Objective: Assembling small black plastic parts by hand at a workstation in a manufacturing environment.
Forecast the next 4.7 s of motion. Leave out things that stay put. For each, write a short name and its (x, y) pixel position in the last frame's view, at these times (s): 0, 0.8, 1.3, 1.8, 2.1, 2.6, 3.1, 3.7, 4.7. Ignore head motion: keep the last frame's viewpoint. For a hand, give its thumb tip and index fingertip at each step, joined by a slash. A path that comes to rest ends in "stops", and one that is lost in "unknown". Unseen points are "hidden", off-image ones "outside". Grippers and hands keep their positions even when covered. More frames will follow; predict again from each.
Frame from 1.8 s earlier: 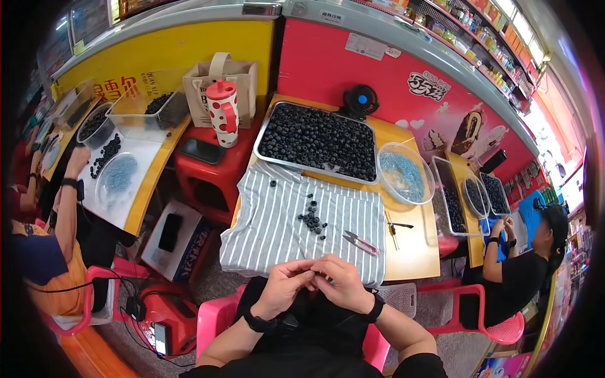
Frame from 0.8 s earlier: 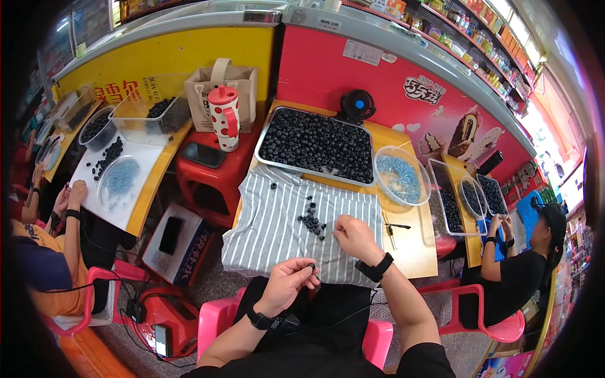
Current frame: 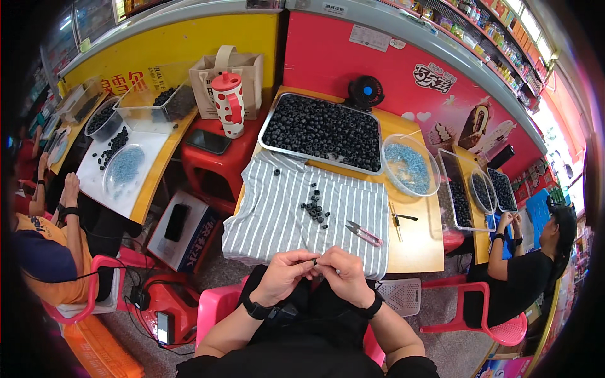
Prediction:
small black plastic part: (315, 262) (312, 255) (320, 263) (324, 271) (322, 281) (333, 273) hidden hidden hidden
left hand: (311, 264)/(319, 256) (306, 257)/(314, 249) (315, 265)/(324, 256) (318, 272)/(328, 257) (318, 279)/(329, 253) (318, 275)/(330, 254) (306, 248)/(317, 243) stops
right hand: (320, 266)/(321, 264) (325, 237)/(326, 234) (326, 267)/(327, 266) (324, 279)/(328, 268) (319, 290)/(316, 273) (338, 277)/(336, 268) (433, 206)/(433, 201) (328, 205)/(327, 205) (321, 255)/(320, 251)

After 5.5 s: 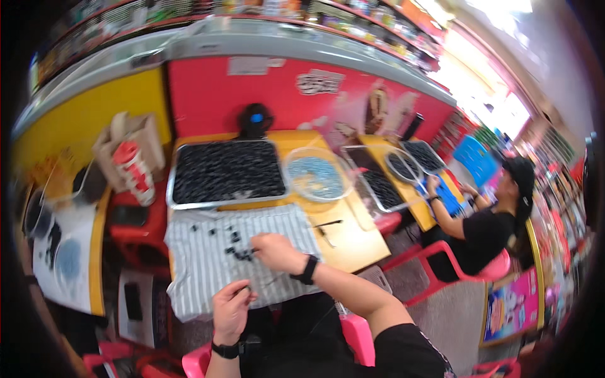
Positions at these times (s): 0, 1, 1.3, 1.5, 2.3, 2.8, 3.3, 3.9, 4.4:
left hand: (246, 290)/(246, 282) (254, 292)/(255, 283) (253, 295)/(256, 287) (252, 295)/(254, 284) (253, 290)/(254, 281) (253, 293)/(256, 285) (254, 294)/(260, 286) (253, 293)/(255, 280) (247, 290)/(249, 275)
right hand: (258, 253)/(259, 248) (265, 289)/(262, 287) (261, 293)/(262, 291) (265, 266)/(265, 262) (267, 292)/(262, 285) (265, 295)/(263, 287) (265, 300)/(259, 288) (263, 298)/(252, 293) (349, 222)/(348, 212)

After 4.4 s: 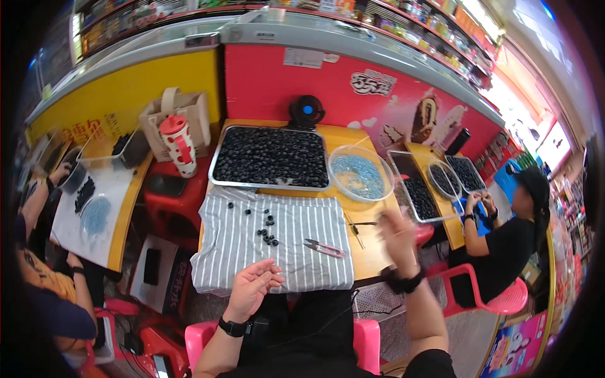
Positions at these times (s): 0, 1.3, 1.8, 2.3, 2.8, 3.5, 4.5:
handful of black plastic parts: hidden (276, 182) (282, 178) (282, 217) (271, 229) stops
handful of black plastic parts: hidden hidden hidden hidden hidden (285, 178) (277, 222)
left hand: (267, 274)/(272, 259) (278, 278)/(285, 262) unknown
right hand: (380, 222)/(380, 213) (272, 198)/(273, 178) (273, 188)/(279, 185) (272, 226)/(283, 217) (279, 207)/(277, 198) (276, 183)/(282, 184) (269, 225)/(274, 222)

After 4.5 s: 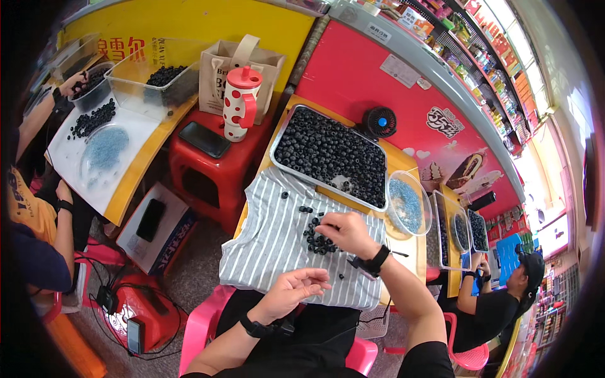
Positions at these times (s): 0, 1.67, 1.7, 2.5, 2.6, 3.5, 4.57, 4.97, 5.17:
pink-handled thread snips: (362, 268) (362, 268) (362, 268) (362, 268) (362, 268) (362, 268) (360, 266) (361, 273) (375, 269)
handful of black plastic parts: (328, 229) (328, 245) stops
handful of tiny light-blue pieces: hidden hidden hidden (398, 208) (399, 209) (373, 242) (361, 252) stops
left hand: (317, 287)/(326, 273) (298, 260)/(310, 255) (297, 259)/(309, 254) (301, 270)/(313, 260) stops
right hand: (319, 230)/(325, 228) (403, 226)/(405, 222) (404, 221)/(407, 217) (387, 212)/(391, 218) (387, 214)/(392, 221) (368, 242)/(377, 246) (363, 266)/(370, 263) (359, 281)/(366, 276) (372, 277)/(376, 274)

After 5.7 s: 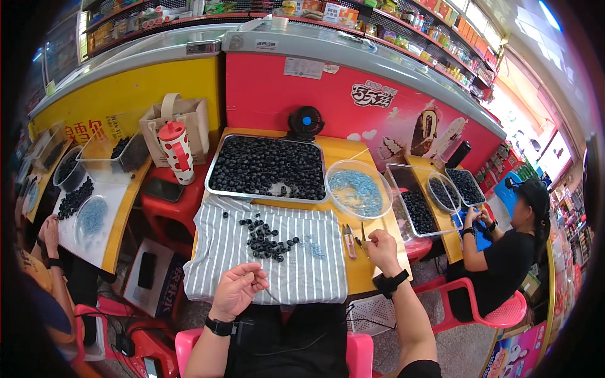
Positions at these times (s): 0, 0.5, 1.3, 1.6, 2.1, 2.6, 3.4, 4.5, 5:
left hand: (249, 275)/(258, 266) (250, 275)/(258, 266) (250, 273)/(258, 265) (252, 270)/(260, 263) (247, 266)/(260, 260) (253, 271)/(262, 269) (257, 273)/(265, 271) (271, 300)/(280, 292) (267, 298)/(275, 291)
right hand: (369, 241)/(372, 237) (373, 245)/(376, 245) (350, 267)/(351, 268) (348, 264)/(349, 265) (348, 263)/(348, 264) (347, 266)/(348, 266) (330, 269)/(332, 269) (296, 288)/(298, 282) (301, 260)/(305, 259)

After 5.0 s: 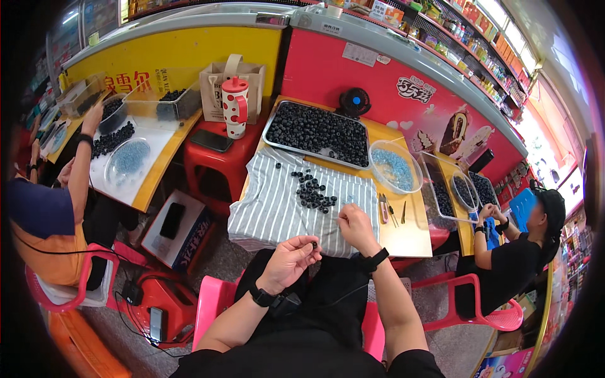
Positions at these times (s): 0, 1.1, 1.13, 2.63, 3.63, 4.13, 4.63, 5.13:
small black plastic part: (314, 246) (319, 250) (319, 250) (311, 242) (316, 248) (320, 252) (321, 261) (319, 264)
left hand: (309, 245)/(317, 239) (313, 251)/(321, 244) (314, 251)/(322, 245) (305, 244)/(312, 237) (310, 248)/(317, 240) (315, 253)/(322, 246) (317, 260)/(326, 239) (317, 265)/(327, 244)
right hand: (339, 219)/(343, 218) (325, 253)/(326, 250) (325, 253)/(326, 250) (330, 232)/(337, 228) (325, 253)/(326, 250) (323, 257)/(326, 254) (321, 269)/(318, 257) (317, 270)/(316, 265)

